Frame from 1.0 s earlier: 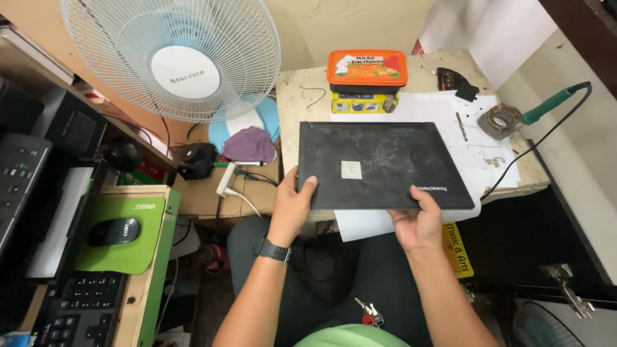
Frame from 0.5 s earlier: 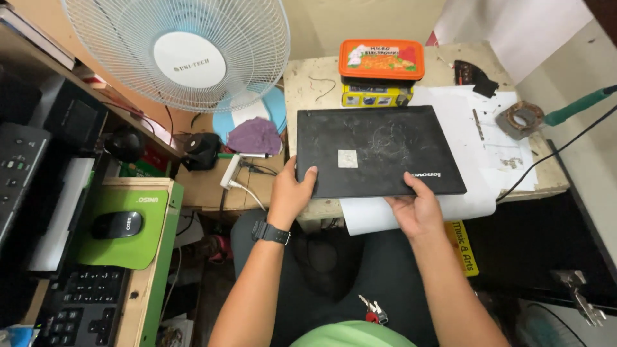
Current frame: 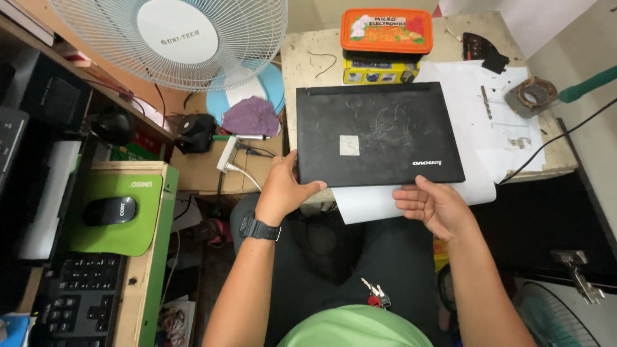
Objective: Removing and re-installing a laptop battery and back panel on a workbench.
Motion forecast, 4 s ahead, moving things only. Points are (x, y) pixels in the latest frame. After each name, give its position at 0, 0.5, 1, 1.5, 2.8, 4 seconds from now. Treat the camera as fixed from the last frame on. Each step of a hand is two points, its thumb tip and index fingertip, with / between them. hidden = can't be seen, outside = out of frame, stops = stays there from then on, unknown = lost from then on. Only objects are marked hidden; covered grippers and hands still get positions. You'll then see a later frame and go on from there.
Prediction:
black Lenovo laptop: (377, 134) (374, 134) (374, 134) (375, 128) (390, 103) (372, 127)
large white paper sheet: (410, 191) (410, 191) (410, 191) (410, 191) (397, 173) hidden
left hand: (322, 185)/(294, 154) (315, 186)/(293, 158) (328, 188)/(298, 155) (328, 163)/(312, 143) (305, 107)/(316, 113) (324, 160)/(298, 153)
right hand: (419, 179)/(403, 191) (399, 159)/(392, 155) (383, 130)/(382, 111) (438, 130)/(447, 113) (445, 208)/(452, 213) (451, 157)/(453, 149)

